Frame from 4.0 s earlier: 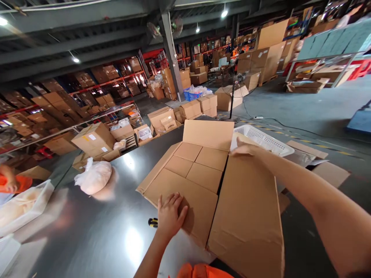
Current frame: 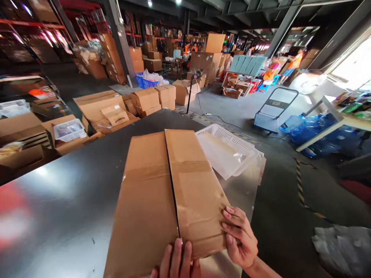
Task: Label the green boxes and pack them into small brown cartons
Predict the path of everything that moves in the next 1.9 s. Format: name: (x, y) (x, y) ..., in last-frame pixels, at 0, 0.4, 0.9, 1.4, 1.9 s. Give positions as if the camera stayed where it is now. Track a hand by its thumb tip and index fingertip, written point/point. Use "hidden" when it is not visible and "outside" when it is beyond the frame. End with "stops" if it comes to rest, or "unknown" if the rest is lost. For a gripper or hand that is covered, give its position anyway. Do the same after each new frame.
large brown cardboard box: (168, 201) (159, 154) (148, 124) (143, 118) (145, 121)
left hand: (190, 255)/(189, 242) (173, 198)/(169, 189) (153, 151)/(144, 146) (143, 133)/(139, 127) (153, 262)/(153, 249)
right hand: (227, 230)/(220, 224) (198, 176)/(195, 175) (171, 140)/(169, 139) (157, 127)/(157, 127) (180, 229)/(177, 212)

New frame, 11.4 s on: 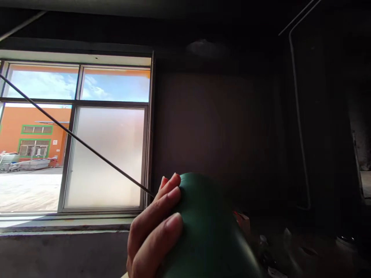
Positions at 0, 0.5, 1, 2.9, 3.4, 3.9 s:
green insulated bottle: (206, 232) (157, 180) (173, 261) hidden hidden outside
left hand: (167, 254)/(185, 215) (144, 186)/(151, 172) (173, 275)/(175, 247) unknown

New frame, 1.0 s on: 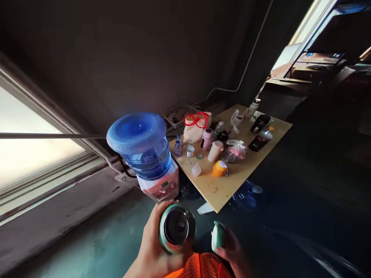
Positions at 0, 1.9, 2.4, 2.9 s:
green insulated bottle: (177, 228) hidden hidden (176, 173)
green bottle lid: (218, 237) (171, 180) stops
right hand: (220, 248)/(218, 230) (170, 180)/(170, 175) stops

